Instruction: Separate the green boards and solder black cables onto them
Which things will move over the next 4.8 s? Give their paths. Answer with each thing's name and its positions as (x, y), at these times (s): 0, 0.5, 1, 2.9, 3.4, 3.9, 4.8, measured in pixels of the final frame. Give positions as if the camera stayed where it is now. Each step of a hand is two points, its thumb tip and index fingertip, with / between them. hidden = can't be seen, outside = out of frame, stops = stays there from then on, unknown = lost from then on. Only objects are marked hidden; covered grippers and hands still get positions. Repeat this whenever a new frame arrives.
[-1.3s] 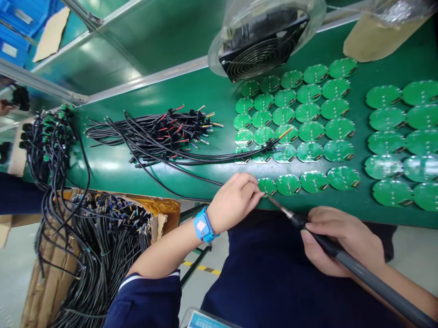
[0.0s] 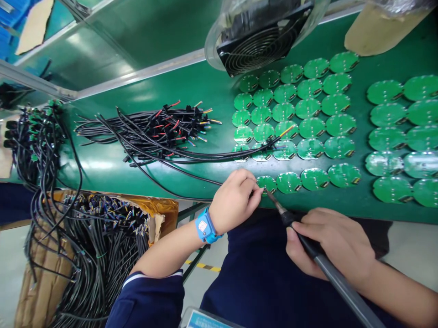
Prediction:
soldering iron: (315, 252) (322, 242) (317, 243) hidden (408, 262) (378, 252) (354, 253)
long black cable: (185, 172) (186, 173) (186, 172) (199, 175) stops
long black cable: (209, 160) (209, 160) (209, 160) (198, 158) (212, 174) stops
left hand: (263, 190)/(259, 193) (262, 189)/(260, 192) (261, 187)/(259, 192) (275, 146)/(277, 143) (289, 191)/(289, 188) (288, 190)/(283, 194) (286, 189)/(281, 193)
right hand: (290, 232)/(294, 232) (294, 222)/(299, 224) (293, 223)/(296, 225) unknown

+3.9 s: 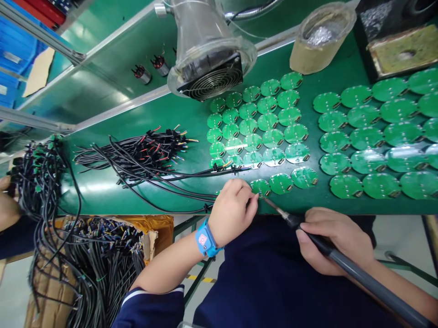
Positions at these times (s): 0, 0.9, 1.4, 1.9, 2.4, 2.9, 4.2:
soldering iron: (325, 247) (309, 250) (322, 241) (315, 241) (346, 236) (365, 238) (364, 249)
long black cable: (188, 190) (189, 189) (189, 189) (189, 190) (190, 191) (197, 189) (197, 189)
long black cable: (188, 177) (188, 177) (188, 177) (188, 177) (188, 177) (189, 177) (205, 183)
left hand: (257, 197)/(254, 201) (256, 197)/(253, 200) (255, 195)/(254, 197) (255, 193)/(257, 195) (255, 192)/(255, 196) (250, 172)/(248, 169) (281, 194)/(276, 196)
right hand: (299, 230)/(297, 231) (286, 230)/(296, 242) (298, 225)/(299, 222) (287, 222)/(294, 232) (316, 221)/(317, 215) (333, 221)/(337, 215) (327, 231)/(330, 229)

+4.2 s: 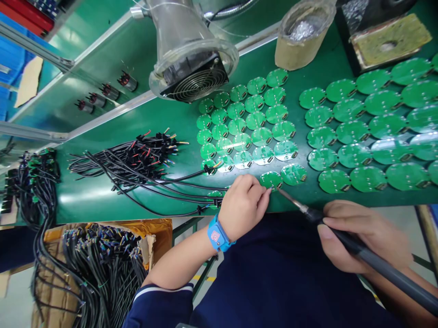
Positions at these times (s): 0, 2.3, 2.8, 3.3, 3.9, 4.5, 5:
soldering iron: (350, 243) (402, 237) (389, 241) (383, 241) (371, 237) (385, 232) (371, 226)
long black cable: (195, 186) (210, 187) stops
long black cable with yellow tip: (171, 179) (178, 181) (205, 182) stops
left hand: (270, 193)/(266, 195) (245, 180)/(257, 171) (295, 184)/(290, 188) (295, 182)/(289, 187) (293, 183)/(286, 189) (292, 179)/(289, 184) (289, 177)/(288, 183)
right hand: (316, 228)/(317, 226) (360, 216)/(368, 214) (345, 223)/(358, 219) (339, 220)/(347, 218) (335, 217)/(337, 219) (342, 217)/(356, 211) (333, 211)/(344, 207)

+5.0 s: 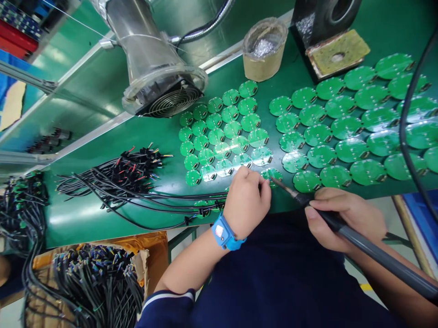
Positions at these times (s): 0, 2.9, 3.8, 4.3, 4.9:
soldering iron: (337, 223) (285, 204) (286, 212) (287, 217) (249, 222)
bunch of short black cables with red leads: hidden (90, 185) (184, 171) (182, 178) (182, 178)
left hand: (266, 182)/(266, 187) (80, 198)/(65, 187) (176, 181)/(181, 178) (194, 208)/(198, 205) (193, 212)/(196, 205)
right hand: (306, 212)/(313, 208) (271, 208)/(268, 201) unknown

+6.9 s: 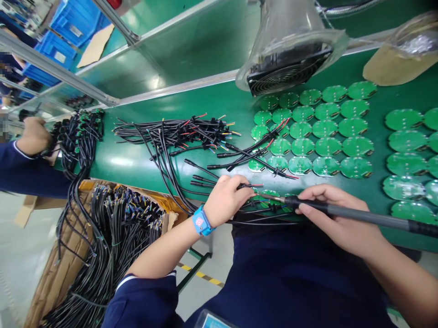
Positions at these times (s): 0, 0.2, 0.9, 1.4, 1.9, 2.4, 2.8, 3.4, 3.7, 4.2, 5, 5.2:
soldering iron: (325, 209) (325, 209) (328, 211) (361, 215) (372, 215) (366, 216) (364, 215) (361, 212) (360, 212) (367, 213) (410, 227) (419, 228)
left hand: (253, 196)/(253, 193) (254, 196)/(252, 193) (258, 193)/(248, 195) (259, 192)/(253, 190) (270, 199)/(271, 196) (279, 198)/(275, 199) (277, 197)/(274, 198) (278, 198)/(274, 199) (277, 198)/(272, 200) (275, 197)/(270, 201) (276, 197)/(270, 202) (287, 191)/(281, 192)
right hand: (301, 205)/(302, 200) (302, 205)/(302, 199) (303, 207)/(304, 201) (335, 214)/(341, 204) (338, 212)/(342, 205) (335, 212)/(338, 208) (331, 212)/(335, 206) (331, 209)/(334, 204) (330, 210)/(333, 204) (336, 210)/(340, 205) (383, 224)/(395, 215) (385, 223)/(397, 214)

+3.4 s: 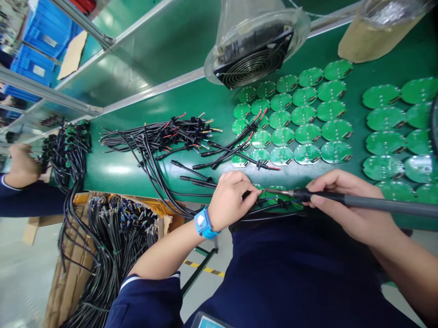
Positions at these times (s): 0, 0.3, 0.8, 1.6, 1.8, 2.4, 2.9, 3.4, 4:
soldering iron: (339, 199) (338, 199) (344, 199) (386, 209) (394, 209) (396, 211) (384, 213) (382, 212) (379, 211)
left hand: (261, 192)/(258, 193) (260, 192)/(257, 194) (259, 191)/(255, 196) (260, 191)/(256, 197) (269, 184)/(265, 185) (287, 195)/(283, 193) stops
right hand: (311, 198)/(314, 193) (310, 199)/(313, 193) (316, 198)/(320, 193) (361, 208)/(371, 198) (363, 207)/(373, 197) (361, 207)/(366, 202) (345, 208)/(349, 202) unknown

